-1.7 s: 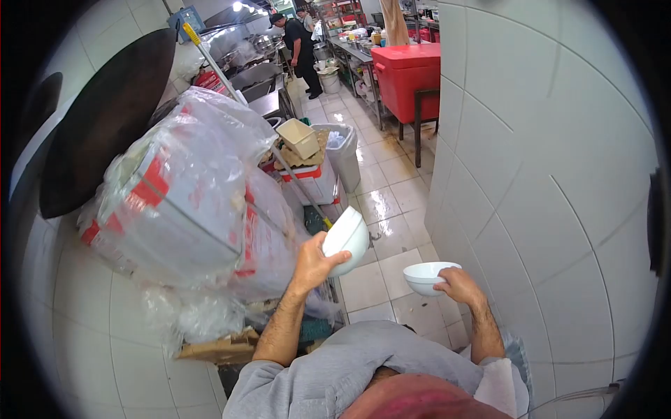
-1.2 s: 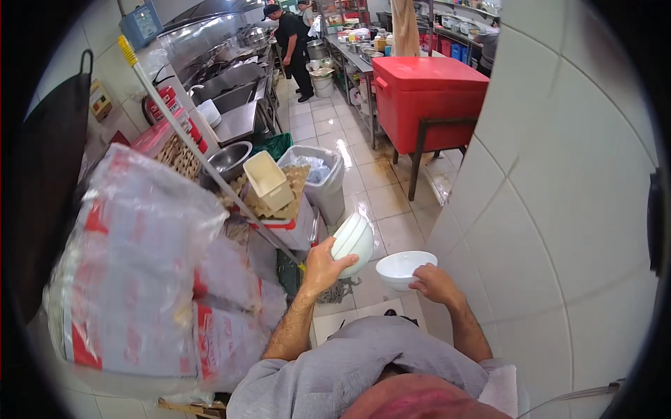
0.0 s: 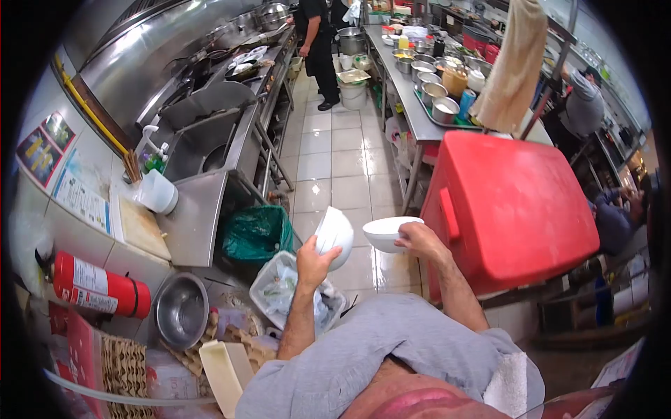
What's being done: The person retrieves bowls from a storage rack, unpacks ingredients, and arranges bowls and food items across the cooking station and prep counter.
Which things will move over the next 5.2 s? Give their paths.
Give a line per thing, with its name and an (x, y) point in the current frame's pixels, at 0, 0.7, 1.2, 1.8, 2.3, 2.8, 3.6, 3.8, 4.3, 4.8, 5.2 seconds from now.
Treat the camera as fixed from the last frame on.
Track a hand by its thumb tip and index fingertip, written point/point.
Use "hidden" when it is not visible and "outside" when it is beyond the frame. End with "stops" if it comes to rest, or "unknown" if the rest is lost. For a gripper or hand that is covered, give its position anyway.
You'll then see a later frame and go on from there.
white bowl: (392, 234) (337, 98) (313, 58) (282, 43) (270, 49) stops
white bowl: (340, 240) (315, 109) (305, 72) (285, 54) (265, 44) (229, 50) (218, 59) stops
white bowl: (329, 235) (309, 107) (300, 70) (281, 53) (263, 37) (230, 44) (218, 55) (218, 52) (242, 32) (324, 24) (368, 31)
left hand: (339, 249)/(329, 241) (314, 103)/(308, 104) (305, 64)/(300, 67) (286, 47)/(282, 50) (270, 35)/(265, 37) (238, 44)/(234, 44) (226, 52)/(223, 53) (225, 50)/(223, 51) (242, 32)/(240, 34) (319, 21)/(318, 22) (365, 30)/(365, 29)
right hand: (397, 242)/(405, 238) (340, 98)/(345, 97) (316, 57)/(317, 56) (283, 43)/(283, 42) (275, 49)/(274, 48) (278, 45)/(279, 42) (274, 48)/(277, 47) (275, 48)/(279, 48) (283, 45)/(285, 46) (362, 34)/(368, 38) (390, 37)/(394, 43)

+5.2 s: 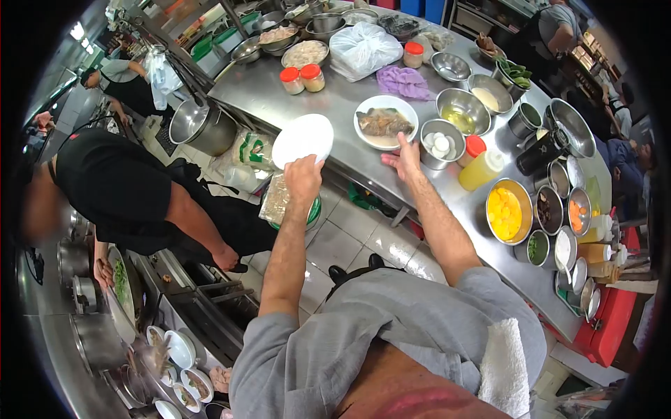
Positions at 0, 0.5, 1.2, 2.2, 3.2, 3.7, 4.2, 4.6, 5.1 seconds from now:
white bowl: (303, 142) (310, 109) stops
left hand: (321, 163)/(316, 160) (327, 129)/(320, 119) (195, 350)/(200, 340) (318, 362)/(315, 364) (372, 363)/(368, 367) (356, 349)/(350, 352) (361, 363)/(355, 366) stops
right hand: (399, 134)/(406, 136) (394, 141)/(401, 131) (387, 162)/(393, 153) (370, 149)/(376, 147) (321, 111)/(326, 115) (350, 145)/(352, 137) (365, 160)/(363, 156) stops

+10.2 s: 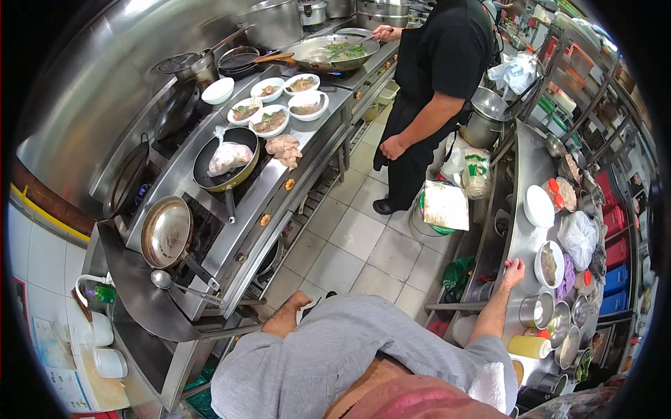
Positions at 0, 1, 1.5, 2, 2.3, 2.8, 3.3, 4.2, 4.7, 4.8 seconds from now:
left hand: (313, 301)/(303, 302) (313, 301)/(304, 301) (313, 301)/(304, 303) (313, 301)/(306, 303) (313, 279)/(310, 283) (184, 131)/(183, 132) (186, 109)/(183, 110) (228, 105)/(226, 103) (321, 310)/(321, 314) (309, 329)/(309, 332)
right hand: (518, 259)/(517, 258) (517, 259)/(518, 257) (517, 259)/(517, 256) (517, 258)/(517, 257) (517, 259)/(517, 257) (488, 271)/(492, 269) (431, 285)/(435, 286) (469, 269)/(476, 266) (482, 314)/(495, 304) (481, 319)/(494, 307)

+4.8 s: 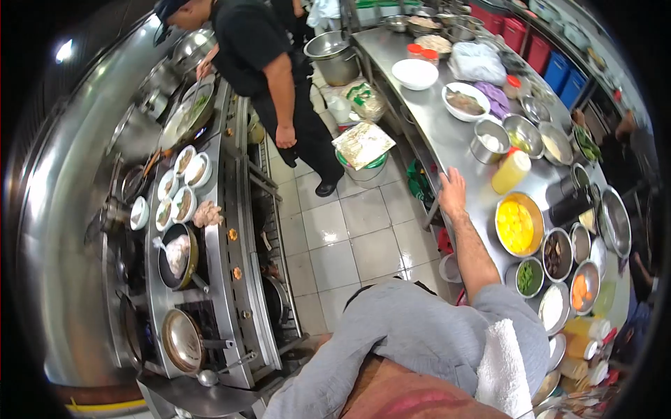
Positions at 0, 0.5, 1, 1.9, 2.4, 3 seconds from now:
white bowl of fish soup: (465, 102) (465, 102) (465, 102) (465, 102) (472, 103) (487, 106)
left hand: (334, 322)/(336, 324) (332, 310)/(332, 310) (343, 344)/(340, 346) (343, 297)/(335, 298) (342, 296)/(336, 297) (342, 306)/(335, 307)
right hand: (444, 192)/(444, 174) (438, 174)/(441, 157) (411, 96)/(423, 80) (422, 90)/(422, 75) (451, 102)/(449, 98) (468, 104)/(468, 103)

